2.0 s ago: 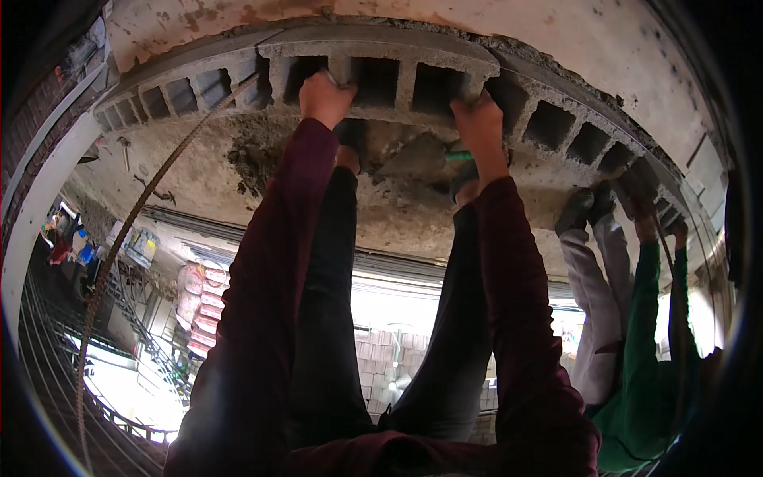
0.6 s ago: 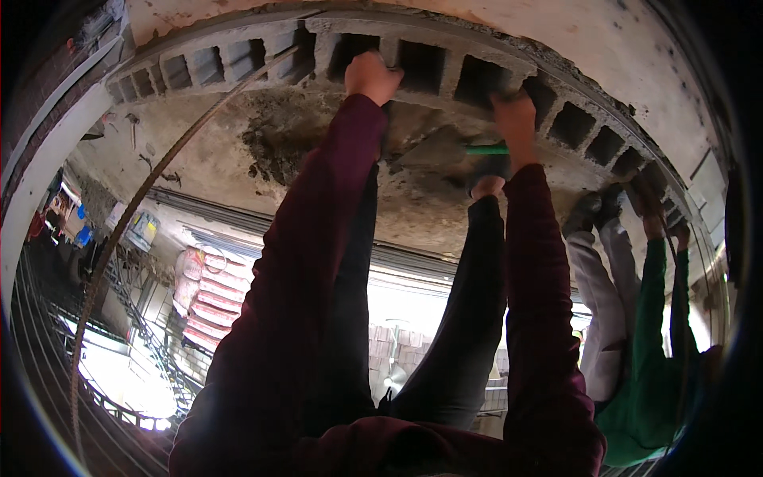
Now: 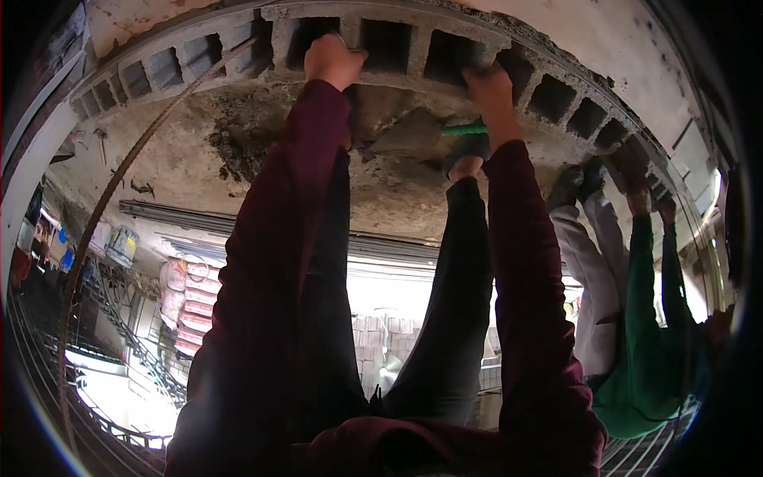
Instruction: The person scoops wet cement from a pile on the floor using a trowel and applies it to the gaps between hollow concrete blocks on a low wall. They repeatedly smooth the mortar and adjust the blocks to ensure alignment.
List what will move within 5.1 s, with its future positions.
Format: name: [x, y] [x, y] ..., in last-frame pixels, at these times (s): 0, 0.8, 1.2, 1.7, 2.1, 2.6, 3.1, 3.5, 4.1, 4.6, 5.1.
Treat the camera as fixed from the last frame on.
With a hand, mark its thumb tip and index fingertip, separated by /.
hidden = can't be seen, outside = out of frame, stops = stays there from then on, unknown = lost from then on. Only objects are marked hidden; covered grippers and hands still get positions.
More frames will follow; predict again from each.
hollow concrete block: [575, 112] [575, 112] [575, 112] [575, 112] [570, 106] [570, 108] [564, 102] [383, 55] stops
left hand: [364, 54]/[341, 54] [367, 53]/[338, 48] [365, 56]/[334, 45] [493, 104]/[469, 76] [514, 90]/[489, 82] [516, 90]/[490, 82] [511, 88]/[483, 76] [515, 87]/[487, 80] [428, 223]/[406, 208] [453, 272]/[450, 256] [438, 288]/[435, 273]
right hand: [463, 68]/[481, 67] [464, 66]/[479, 70] [460, 74]/[482, 71] [574, 152]/[563, 146] [578, 131]/[574, 128] [563, 132]/[565, 130] [563, 129]/[564, 125] [580, 140]/[576, 131] [502, 194]/[502, 192] [494, 167]/[496, 154] [454, 127]/[459, 114]

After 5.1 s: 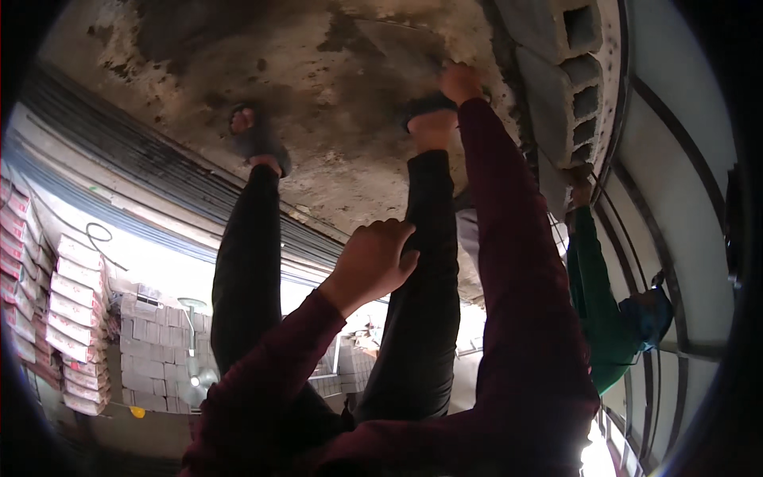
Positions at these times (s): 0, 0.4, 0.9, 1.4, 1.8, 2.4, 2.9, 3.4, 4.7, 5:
green-handled trowel: [417, 57] [424, 86] [349, 166] [364, 189] [407, 205] [393, 107] [254, 3] outside outside outside
left hand: [415, 254]/[408, 231] [397, 250]/[386, 229] [281, 269]/[280, 245] [254, 303]/[241, 278] [246, 308]/[226, 283] [293, 261]/[282, 250] [314, 262]/[306, 244] [306, 256]/[302, 242] [295, 217]/[283, 208] [224, 221]/[222, 205]
right hand: [440, 77]/[448, 70] [418, 115]/[432, 122] [342, 216]/[355, 218] [371, 252]/[378, 243] [408, 250]/[409, 249] [398, 135]/[406, 122] [258, 9]/[271, 19] [262, 27]/[285, 27] [249, 19]/[271, 27] outside/[174, 1]

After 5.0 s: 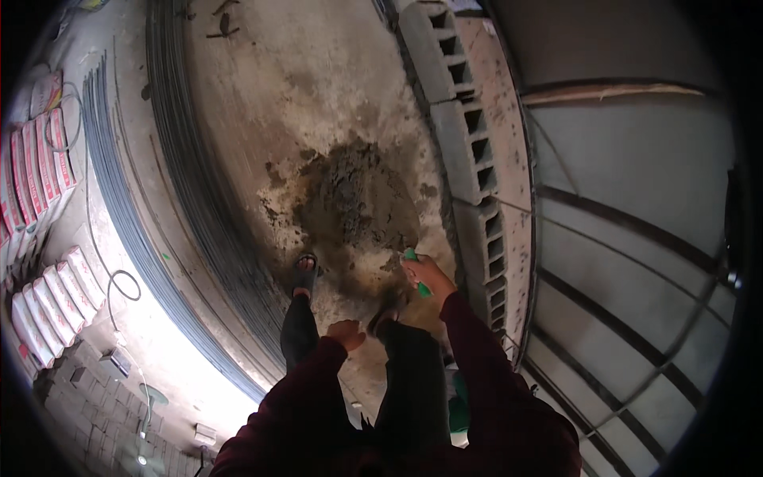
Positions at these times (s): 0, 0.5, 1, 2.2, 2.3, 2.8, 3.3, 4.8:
green-handled trowel: [398, 233] [453, 88] [482, 73] [390, 198] [422, 204] [341, 191] [413, 146] [398, 238]
left hand: [365, 334]/[354, 329] [373, 316]/[359, 310] [414, 302]/[399, 297] [414, 309]/[407, 306] [417, 307]/[410, 305] [420, 301]/[413, 300] [413, 287]/[406, 285] [429, 326]/[422, 324]
right hand: [404, 260]/[413, 270] [467, 113]/[470, 124] [485, 91]/[490, 97] [397, 211]/[402, 206] [429, 213]/[433, 209] [359, 199]/[365, 198] [433, 166]/[442, 166] [399, 266]/[404, 263]

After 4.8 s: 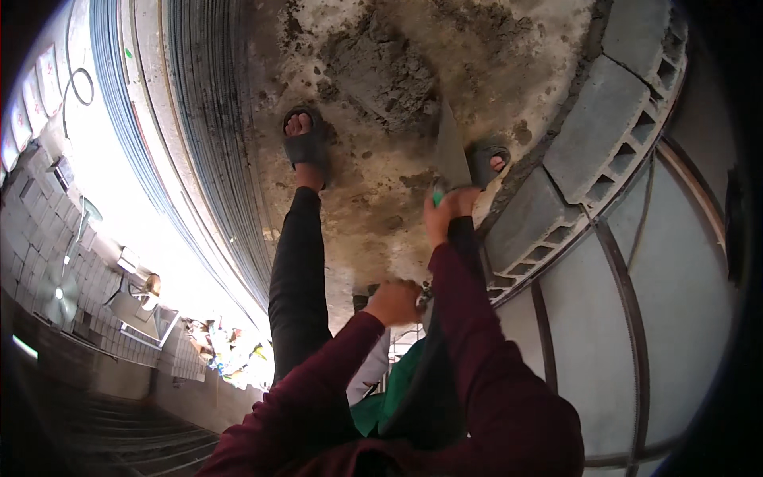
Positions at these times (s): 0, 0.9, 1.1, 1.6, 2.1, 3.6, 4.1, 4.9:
green-handled trowel: [447, 157] [438, 106] [507, 116] [658, 125] [635, 164] [637, 117] [520, 35] [464, 85]
left hand: [423, 307]/[414, 294] [422, 304]/[413, 294] [433, 294]/[422, 283] [433, 288]/[423, 278] [434, 288]/[425, 279] [425, 297]/[415, 288] [425, 300]/[415, 293] [421, 308]/[412, 299]
right hand: [427, 192]/[433, 191] [439, 146]/[444, 159] [508, 158]/[508, 168] [639, 156]/[640, 169] [622, 162]/[619, 171] [654, 108]/[644, 106] [504, 63]/[513, 73] [446, 117]/[456, 122]

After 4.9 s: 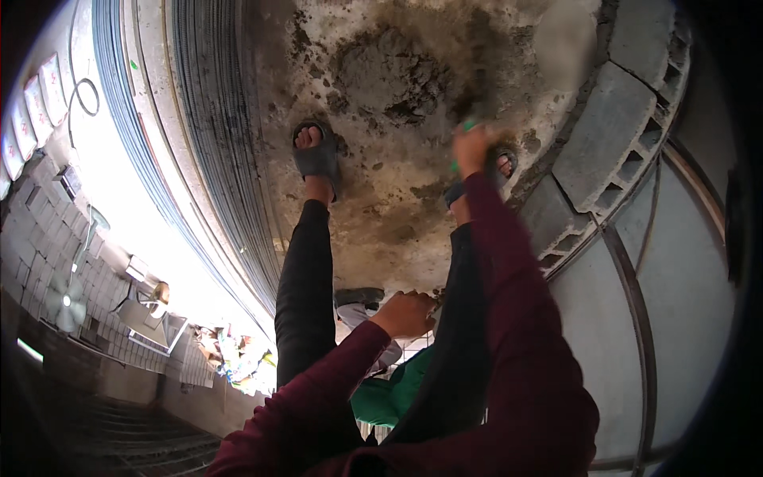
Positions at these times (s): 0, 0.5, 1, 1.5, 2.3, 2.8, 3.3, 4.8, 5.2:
green-handled trowel: [475, 95] [439, 176] [411, 92] [614, 116] [605, 117] [452, 75] [444, 92] [433, 113] [598, 105]
left hand: [434, 321]/[424, 312] [415, 343]/[411, 337] [424, 325]/[423, 314] [443, 297]/[438, 285] [441, 298]/[438, 280] [443, 321]/[440, 313] [442, 327]/[439, 317] [439, 313]/[434, 304] [426, 290]/[418, 276]
right hand: [457, 128]/[467, 133] [418, 199]/[420, 200] [420, 124]/[428, 136] [601, 157]/[596, 167] [574, 149]/[576, 148] [452, 103]/[465, 101] [471, 122]/[482, 114] [444, 148]/[452, 148] [598, 149]/[590, 158]

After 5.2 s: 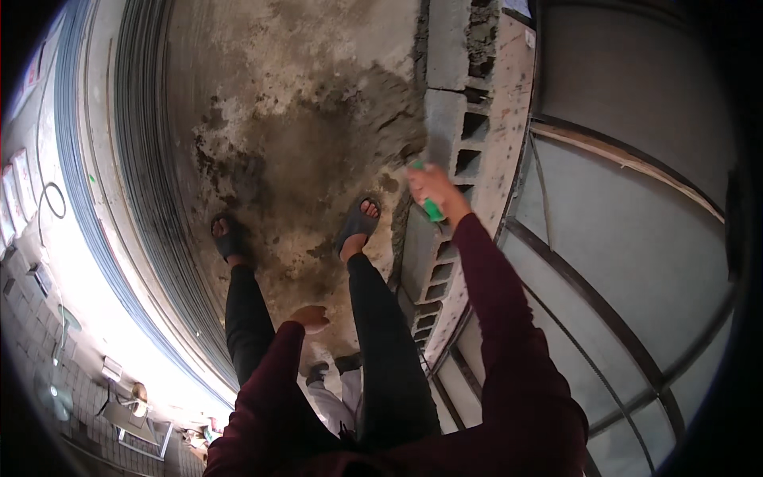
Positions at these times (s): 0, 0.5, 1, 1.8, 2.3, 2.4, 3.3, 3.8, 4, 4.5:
green-handled trowel: [399, 135] [510, 44] [372, 159] [291, 205] [261, 177] [234, 171] [487, 146] [476, 113] [479, 73] [446, 30]
left hand: [328, 321]/[323, 314] [325, 323]/[320, 319] [335, 326]/[331, 322] [335, 341]/[334, 336] [331, 349]/[333, 343] [330, 345]/[331, 339] [271, 322]/[258, 315] [295, 119]/[303, 91] [298, 16]/[297, 6] outside
right hand: [410, 167]/[408, 176] [498, 72]/[501, 86] [375, 203]/[385, 198] [308, 228]/[322, 218] [264, 204]/[275, 211] [246, 193]/[257, 200] [473, 176]/[479, 180] [457, 118]/[446, 127] [452, 69]/[437, 76] [424, 5]/[413, 6]

